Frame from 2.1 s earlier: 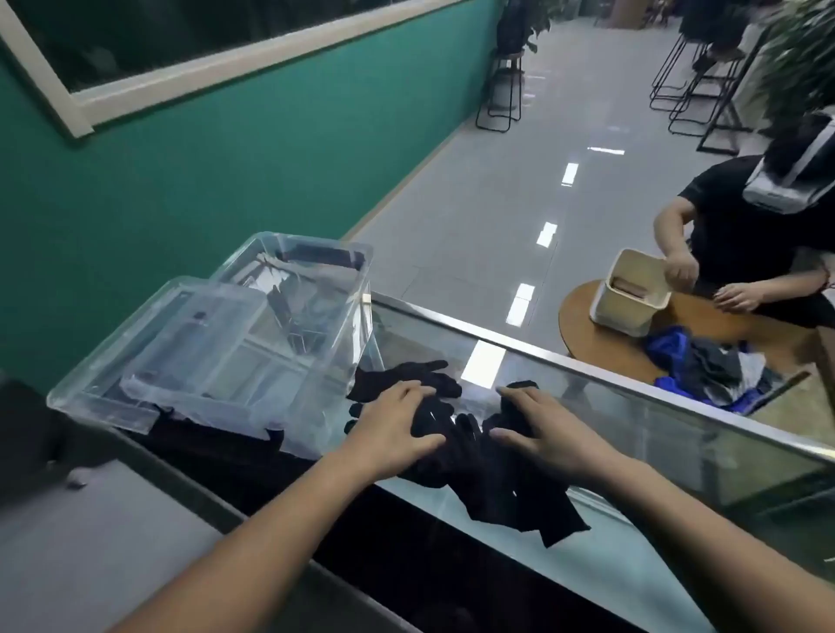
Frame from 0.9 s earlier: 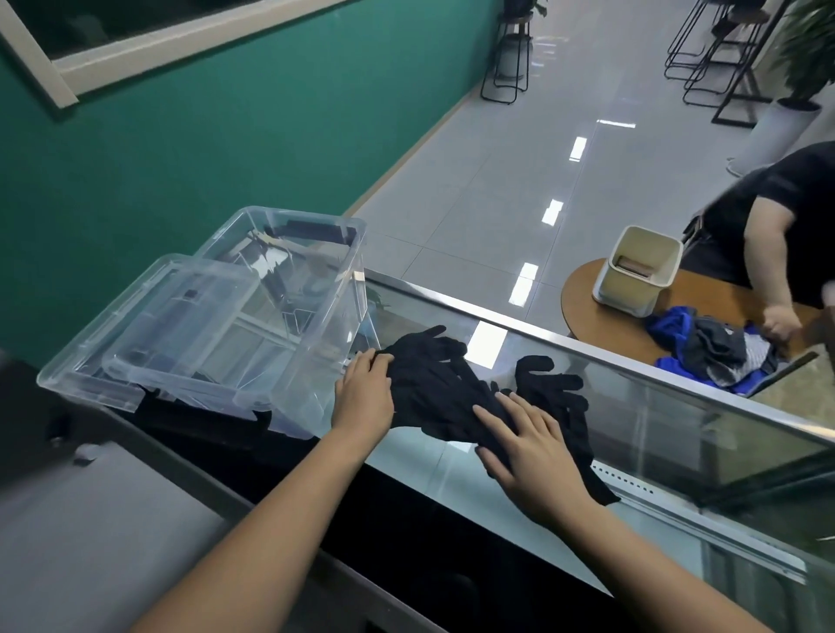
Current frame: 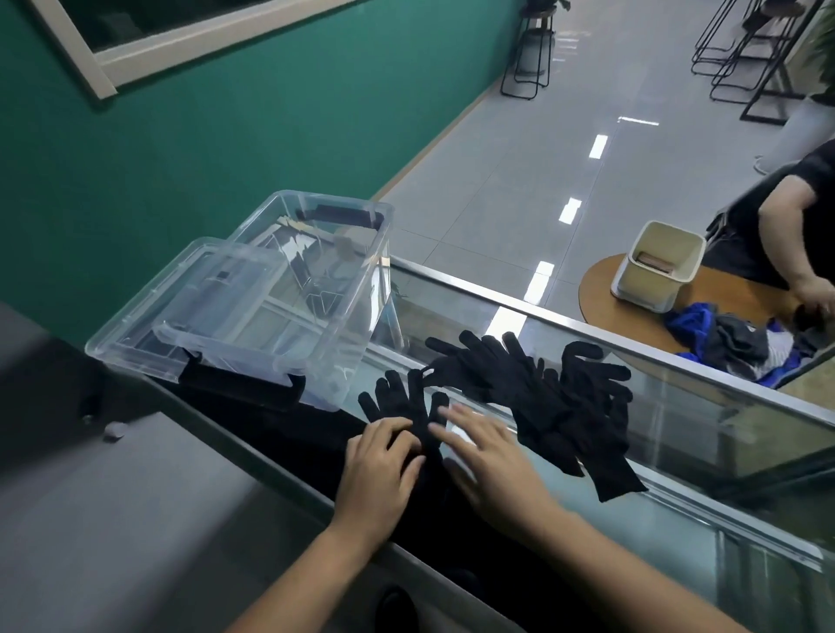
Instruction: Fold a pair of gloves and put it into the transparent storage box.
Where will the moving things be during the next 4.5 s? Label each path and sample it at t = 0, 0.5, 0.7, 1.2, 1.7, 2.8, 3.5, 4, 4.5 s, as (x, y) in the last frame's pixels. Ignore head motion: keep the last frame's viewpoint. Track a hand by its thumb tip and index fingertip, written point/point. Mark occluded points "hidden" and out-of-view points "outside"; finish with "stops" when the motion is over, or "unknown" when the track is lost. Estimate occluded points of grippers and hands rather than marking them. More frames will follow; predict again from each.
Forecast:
black knit glove: (407, 415) (420, 430) (424, 437) (427, 444) (442, 456) (428, 459) (425, 457) (421, 456) (418, 447)
black knit glove: (500, 371) (500, 371) (500, 371) (484, 367) (458, 376) (423, 441) (423, 445) (419, 446) (415, 442)
left hand: (418, 460)/(417, 450) (425, 465)/(419, 430) (425, 470)/(421, 435) (432, 476)/(426, 448) (443, 378)/(451, 402) (412, 447)/(396, 424) (402, 442)/(381, 421) (395, 444)/(383, 435) (426, 532)/(419, 500)
right hand: (447, 458)/(435, 422) (447, 464)/(440, 438) (483, 425)/(480, 393) (489, 375)/(495, 384) (494, 333)/(488, 346) (451, 433)/(439, 417) (461, 452)/(471, 439) (463, 439)/(471, 416) (439, 525)/(438, 496)

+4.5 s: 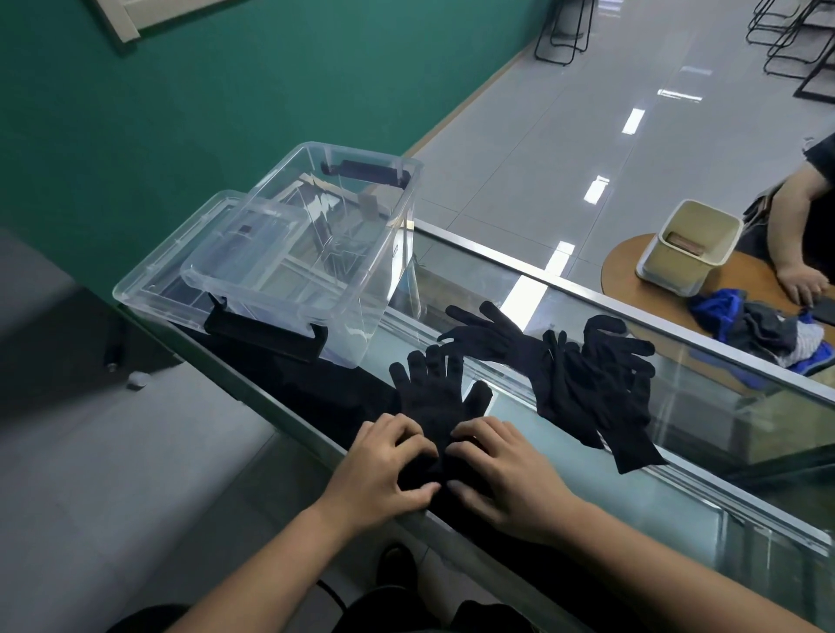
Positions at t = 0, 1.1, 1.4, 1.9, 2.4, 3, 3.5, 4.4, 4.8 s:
black knit glove: (434, 406) (436, 399) (438, 397) (436, 403) (437, 397) (435, 404) (443, 404) (434, 396) (453, 334)
black knit glove: (433, 399) (436, 392) (438, 391) (437, 399) (437, 393) (435, 401) (444, 401) (434, 393) (452, 331)
left hand: (438, 486)/(433, 456) (428, 424)/(422, 421) (430, 447)/(426, 422) (425, 404)/(418, 401) (421, 414)/(429, 401) (422, 411)/(420, 397) (417, 403)/(426, 395) (417, 413)/(428, 383) (440, 346)/(443, 319)
right hand: (451, 480)/(451, 454) (454, 431)/(450, 426) (453, 449)/(447, 423) (452, 403)/(458, 393) (453, 411)/(449, 406) (451, 410)/(454, 402) (458, 400)/(465, 388) (450, 410)/(446, 386) (458, 341)/(454, 317)

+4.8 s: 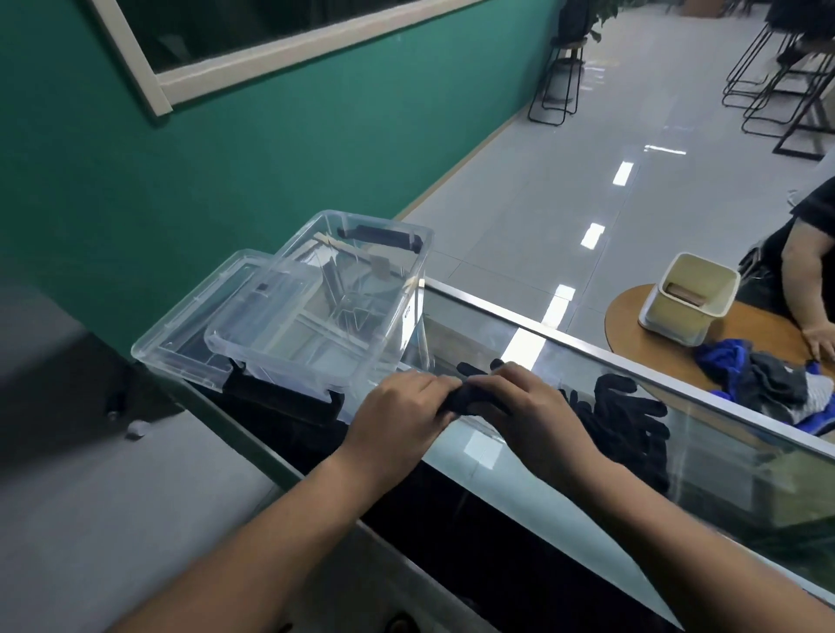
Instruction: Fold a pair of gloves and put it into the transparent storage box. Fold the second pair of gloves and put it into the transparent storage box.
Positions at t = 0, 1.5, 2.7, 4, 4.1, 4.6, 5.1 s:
black knit glove: (466, 398) (370, 292) (344, 317) stops
black knit glove: (466, 395) (372, 289) (346, 315) stops
black knit glove: (485, 373) (485, 373) (485, 373) (477, 407) (477, 407) (485, 418) (475, 434)
left hand: (453, 409)/(455, 382) (354, 287)/(360, 281) (477, 296)/(479, 287) (509, 474)/(493, 449) (498, 466)/(489, 449) (474, 448)/(475, 445) (473, 500)/(472, 492)
right hand: (471, 404)/(467, 379) (383, 280)/(380, 274) (492, 314)/(485, 303) (567, 490)/(578, 477) (572, 487)/(580, 478) (521, 447)/(500, 476) (504, 373)/(466, 395)

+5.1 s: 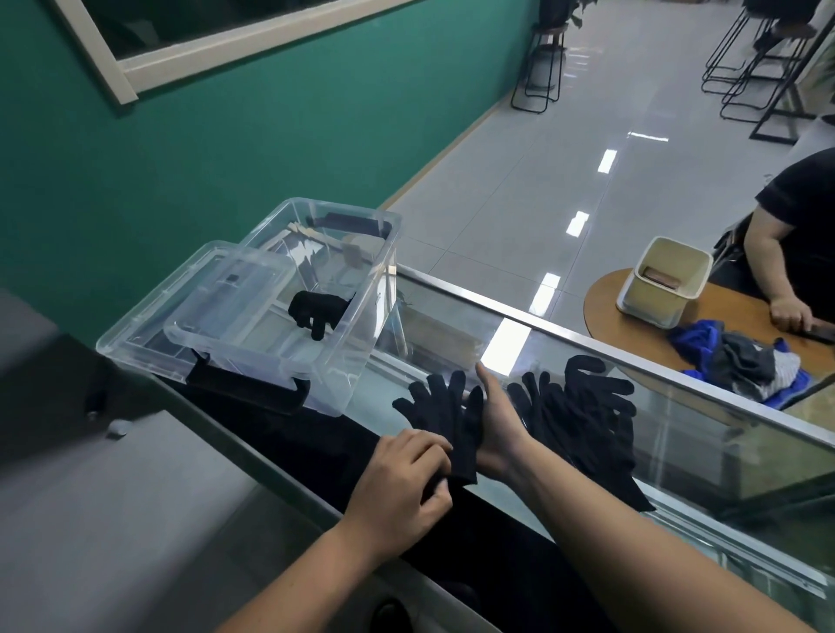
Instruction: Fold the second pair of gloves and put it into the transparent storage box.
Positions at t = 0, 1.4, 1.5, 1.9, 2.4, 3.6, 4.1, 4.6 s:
black knit glove: (445, 420) (454, 426) (455, 423) (440, 409) hidden (447, 437) stops
black knit glove: (551, 418) (553, 410) (549, 406) (501, 401) (462, 416) (444, 422) (445, 416) (448, 427)
left hand: (443, 485)/(442, 477) (470, 475)/(473, 460) (475, 467)/(477, 454) (522, 462)/(495, 412) (453, 438)/(458, 409) (457, 495)/(462, 486) (449, 473)/(451, 447) (451, 465)/(437, 406)
right hand: (473, 360)/(437, 383) (535, 447)/(544, 449) (539, 433)/(545, 438) (518, 400)/(510, 397) (473, 407)/(460, 406) (459, 391)/(437, 394) (465, 386)/(444, 382) (468, 400)/(469, 364)

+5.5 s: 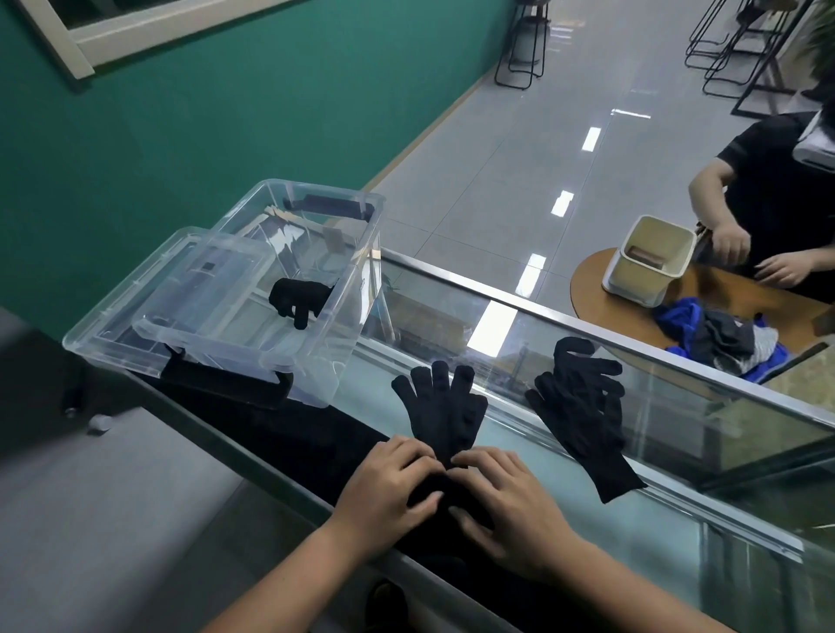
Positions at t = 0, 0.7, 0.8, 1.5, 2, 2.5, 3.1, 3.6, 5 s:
black knit glove: (442, 420) (435, 408) (435, 406) (437, 404) (436, 405) (436, 401) (434, 398) (434, 396) (314, 238)
black knit glove: (441, 414) (435, 403) (435, 401) (437, 400) (436, 405) (435, 401) (434, 398) (434, 396) (313, 234)
left hand: (440, 492)/(441, 472) (440, 454)/(435, 434) (435, 443)/(434, 432) (434, 445)/(433, 425) (423, 416)/(424, 413) (412, 387)/(411, 390) (405, 398)/(415, 390) (418, 423)/(417, 397) (287, 218)/(292, 210)
right hand: (455, 505)/(451, 477) (446, 439)/(449, 428) (445, 433)/(452, 423) (467, 459)/(452, 435) (453, 416)/(451, 407) (453, 390)/(460, 396) (456, 392)/(457, 383) (450, 421)/(440, 388) (320, 212)/(310, 214)

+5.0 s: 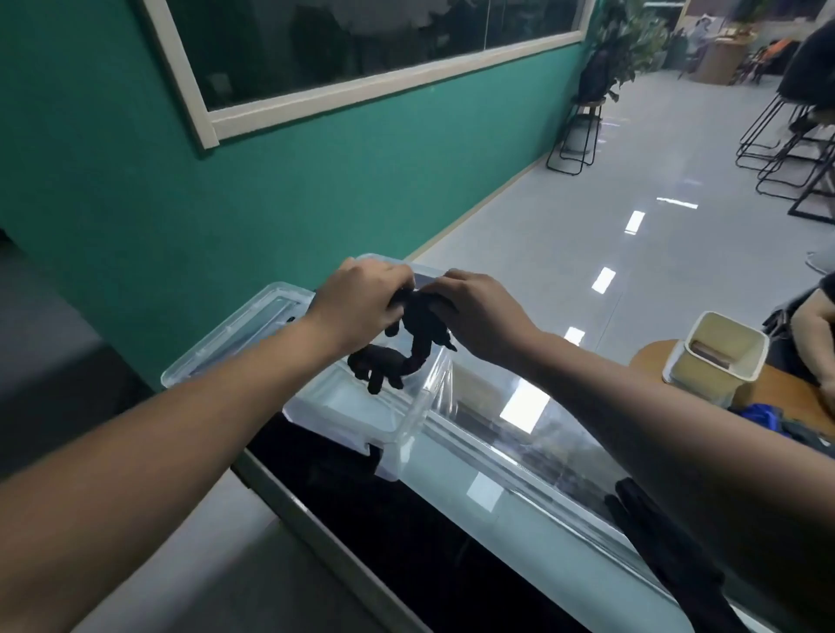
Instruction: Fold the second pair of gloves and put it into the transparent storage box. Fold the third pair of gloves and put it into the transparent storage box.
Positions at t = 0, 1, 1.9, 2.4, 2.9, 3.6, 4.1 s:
black knit glove: (423, 320) (385, 356) (432, 357) stops
black knit glove: (423, 317) (386, 353) (434, 356) stops
black knit glove: (672, 555) (672, 555) (672, 555) (672, 555) (654, 552) (561, 536) (551, 536)
left hand: (396, 298)/(401, 291) (369, 330)/(371, 335) (483, 313)/(480, 303) (619, 467)/(614, 452) (650, 562)/(636, 534) (560, 555)/(541, 512) (561, 553)/(543, 535)
right hand: (430, 298)/(418, 296) (406, 335)/(406, 340) (521, 335)/(507, 329) (675, 484)/(661, 482) (674, 521)/(669, 499) (636, 535)/(656, 509) (623, 517)/(644, 508)

